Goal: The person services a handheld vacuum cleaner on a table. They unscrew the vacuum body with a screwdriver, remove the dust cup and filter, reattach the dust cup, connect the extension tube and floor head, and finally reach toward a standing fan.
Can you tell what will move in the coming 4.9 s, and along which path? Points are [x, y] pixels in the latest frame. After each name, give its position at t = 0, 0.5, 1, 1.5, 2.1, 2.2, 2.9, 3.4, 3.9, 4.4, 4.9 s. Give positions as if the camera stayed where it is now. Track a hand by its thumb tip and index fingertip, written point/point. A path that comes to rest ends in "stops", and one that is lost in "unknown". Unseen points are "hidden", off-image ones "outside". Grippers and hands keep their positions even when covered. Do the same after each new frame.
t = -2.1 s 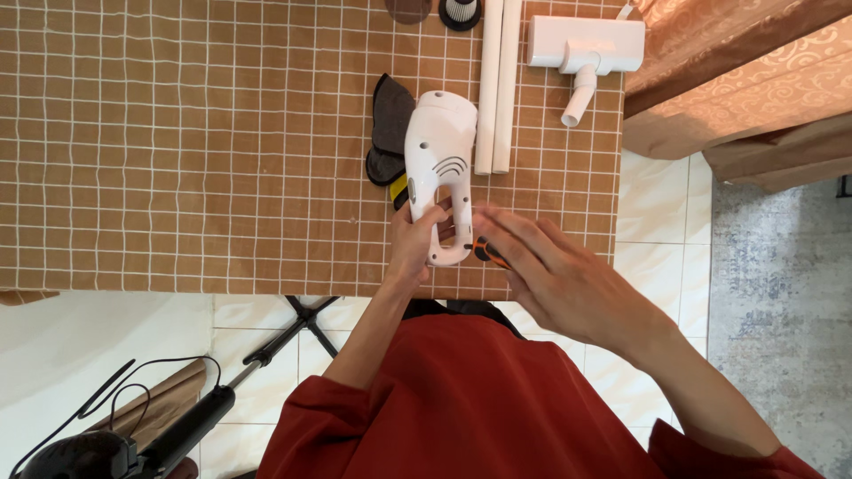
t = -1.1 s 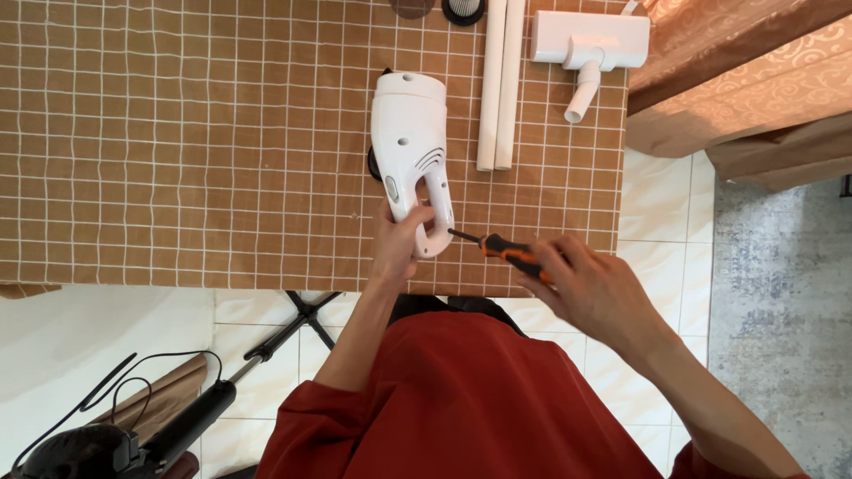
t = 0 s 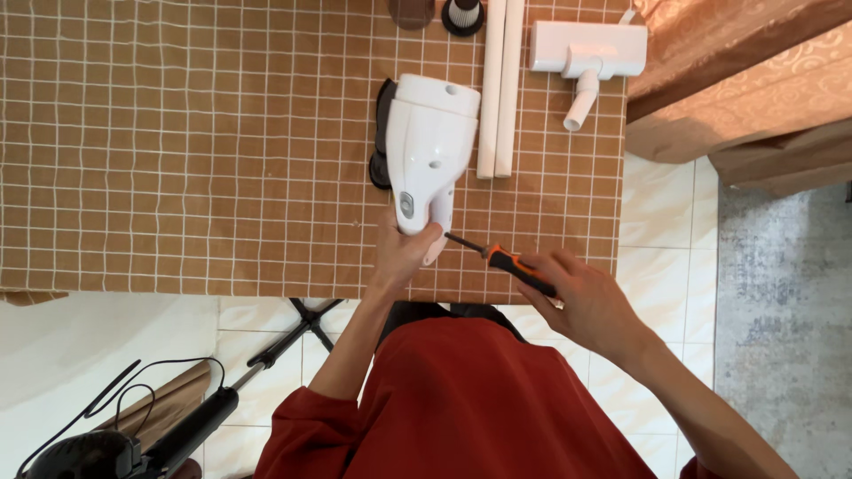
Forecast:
left hand: [437, 224]/[435, 210] [434, 221]/[428, 204] [433, 223]/[430, 216] [432, 230]/[426, 222] [427, 233]/[424, 230] [427, 232]/[424, 230] [427, 237]/[424, 229] [428, 240]/[426, 231] [424, 232]/[420, 220] stops
right hand: [526, 293]/[523, 259] [531, 283]/[541, 263] [528, 284]/[537, 258] [529, 296]/[536, 265] [525, 291]/[527, 262] [520, 296]/[525, 260] [512, 312]/[526, 276] [522, 286]/[522, 276] [514, 293]/[524, 261] [517, 285]/[522, 257] [517, 267]/[500, 267]

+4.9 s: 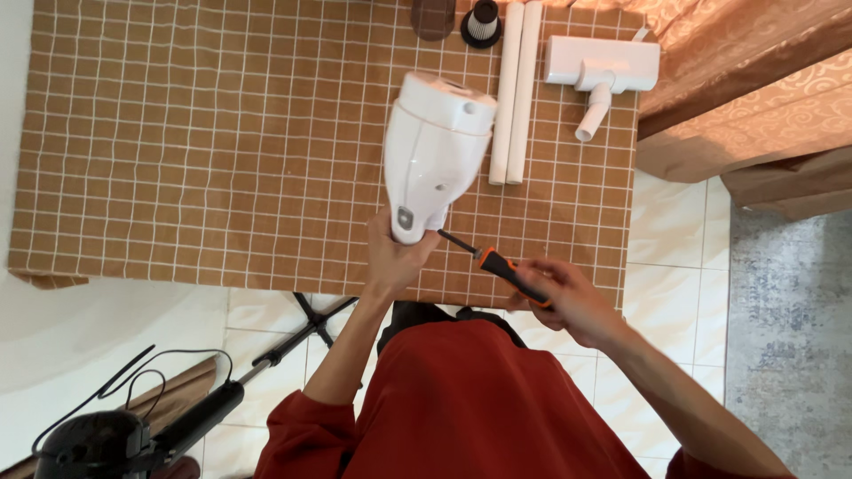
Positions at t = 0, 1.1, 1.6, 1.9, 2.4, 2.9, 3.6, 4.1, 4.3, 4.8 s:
white handheld vacuum body: [434, 154] [429, 162] [442, 155] [435, 157] [433, 166] [443, 170] [424, 168] [437, 184] [444, 188] [430, 174]
left hand: [434, 228]/[433, 217] [433, 233]/[433, 226] [442, 233]/[438, 219] [439, 233]/[432, 226] [433, 242]/[434, 231] [438, 241]/[434, 230] [429, 238]/[427, 230] [434, 248]/[431, 235] [439, 252]/[435, 238] [439, 242]/[434, 239]
right hand: [526, 271]/[508, 271] [510, 291]/[509, 262] [523, 299]/[528, 272] [523, 290]/[525, 262] [507, 289]/[516, 268] [516, 274]/[508, 272] [501, 285]/[509, 261] [508, 276]/[497, 277] [512, 274]/[498, 285] [510, 289]/[512, 261]

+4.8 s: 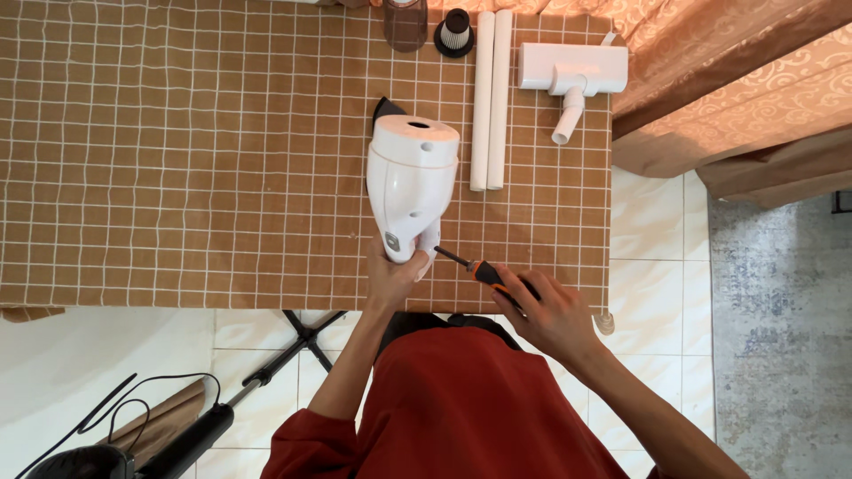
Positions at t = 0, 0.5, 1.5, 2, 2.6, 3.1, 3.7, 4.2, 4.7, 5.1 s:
white handheld vacuum body: [411, 184] [410, 199] [376, 228] [412, 247] [416, 243] [413, 239] [404, 235] stops
orange and black screwdriver: [490, 274] [479, 287] [545, 263] [549, 228] [545, 233] stops
translucent dust cup: [405, 23] [405, 23] [405, 23] [405, 23] [405, 23] [405, 23] [405, 23] [400, 15] [449, 170] [516, 243]
left hand: [424, 251]/[419, 248] [422, 260]/[419, 251] [380, 274]/[385, 261] [387, 274]/[391, 271] [389, 261]/[400, 247] [395, 262]/[398, 230] [395, 177]/[377, 154] [431, 31]/outside [406, 143]/[430, 156] [476, 212]/[492, 229]
right hand: [497, 294]/[497, 266] [488, 303]/[491, 279] [545, 264]/[541, 258] [530, 235]/[555, 232] [506, 262]/[522, 258] [469, 272]/[480, 267] [470, 223]/[491, 210] [464, 234]/[482, 221] [444, 241]/[486, 209] [477, 263]/[541, 233]

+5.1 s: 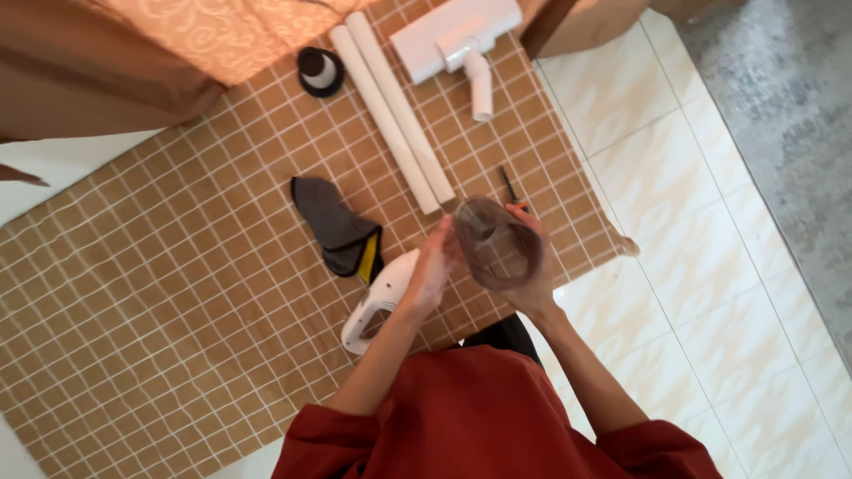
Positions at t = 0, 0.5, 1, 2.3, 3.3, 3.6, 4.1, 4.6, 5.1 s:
black and white cone filter: [318, 71] [318, 71] [318, 71] [364, 148] [535, 316] [556, 288] [501, 250] [489, 238] [489, 244]
left hand: [446, 217]/[472, 218] [446, 244]/[451, 228] [428, 234]/[431, 221] [347, 146]/[339, 134] [492, 305]/[498, 286] [460, 276]/[458, 260] [474, 249]/[456, 218] [474, 234]/[467, 202] [475, 243]/[468, 206]
right hand: [473, 271]/[516, 211] [470, 265]/[501, 218] [481, 296]/[528, 227] [519, 285]/[531, 268] [532, 327]/[533, 316] [547, 293]/[551, 282] [503, 256]/[504, 250] [493, 246]/[492, 238] [496, 253]/[495, 245]

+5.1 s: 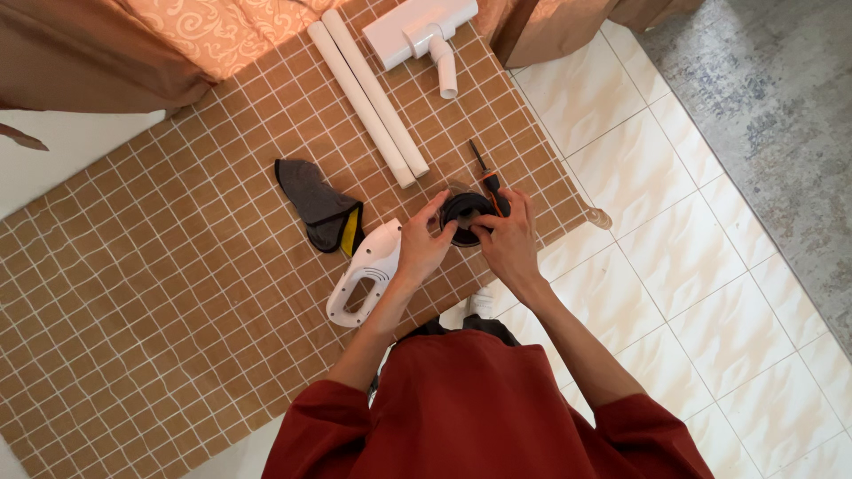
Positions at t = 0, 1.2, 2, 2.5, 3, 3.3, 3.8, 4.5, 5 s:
translucent dust cup: [465, 216] [463, 218] [460, 222] [458, 225] [459, 220] [462, 215] [471, 216] [478, 214] [467, 197]
black and white cone filter: [466, 218] [462, 222] [460, 223] [459, 224] [460, 220] [463, 216] [469, 212] [468, 216] [459, 200]
left hand: [455, 224]/[446, 190] [449, 217]/[444, 189] [449, 218]/[448, 194] [447, 219]/[447, 196] [450, 213]/[447, 189] [446, 209]/[439, 182] [409, 280]/[362, 235] [401, 279]/[362, 232] [406, 277]/[353, 223]
right hand: [475, 231]/[474, 223] [468, 229]/[467, 223] [468, 233]/[464, 225] [467, 232]/[463, 227] [468, 230]/[464, 223] [463, 226]/[461, 214] [471, 245]/[490, 191] [475, 236]/[477, 197] [476, 220]/[458, 171]

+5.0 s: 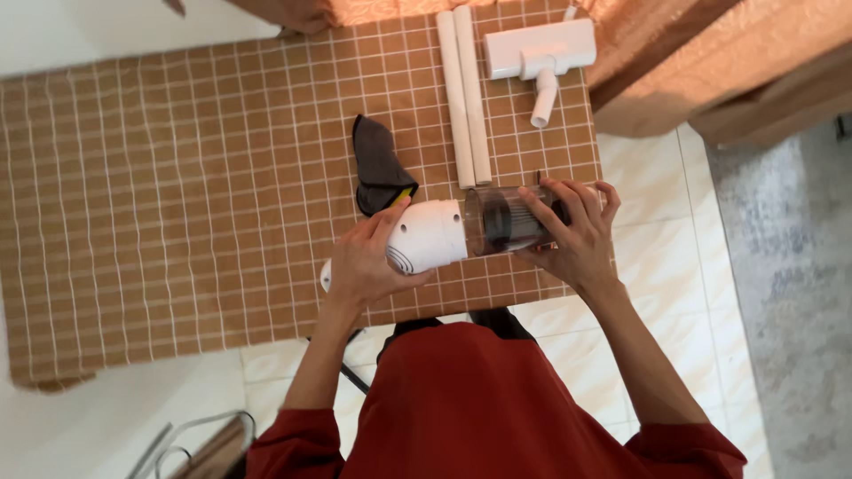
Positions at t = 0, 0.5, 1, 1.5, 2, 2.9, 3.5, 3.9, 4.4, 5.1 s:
white handheld vacuum body: [407, 243] [416, 259] [404, 260] [397, 259] [397, 262] [398, 262] [404, 266] stops
translucent dust cup: [518, 220] [523, 226] [507, 220] [504, 223] [502, 225] [496, 225] [499, 230] [501, 229] [496, 236] [495, 240]
black and white cone filter: [510, 220] [514, 229] [499, 225] [494, 227] [495, 229] [491, 227] [492, 233] [496, 233] [491, 238] [490, 243]
left hand: [431, 267]/[408, 199] [438, 276]/[410, 209] [440, 277]/[417, 200] [437, 283]/[412, 199] [441, 287]/[411, 203] [446, 284]/[410, 205] [453, 290]/[416, 212] [448, 286]/[417, 213] [439, 294]/[416, 219] [439, 297]/[418, 222]
right hand: [515, 244]/[522, 192] [528, 263]/[509, 193] [512, 262]/[490, 192] [507, 262]/[489, 198] [504, 266]/[487, 205] [497, 266]/[481, 207] [497, 266]/[478, 213] [497, 264]/[476, 209] [495, 270]/[473, 213] [494, 279]/[471, 213]

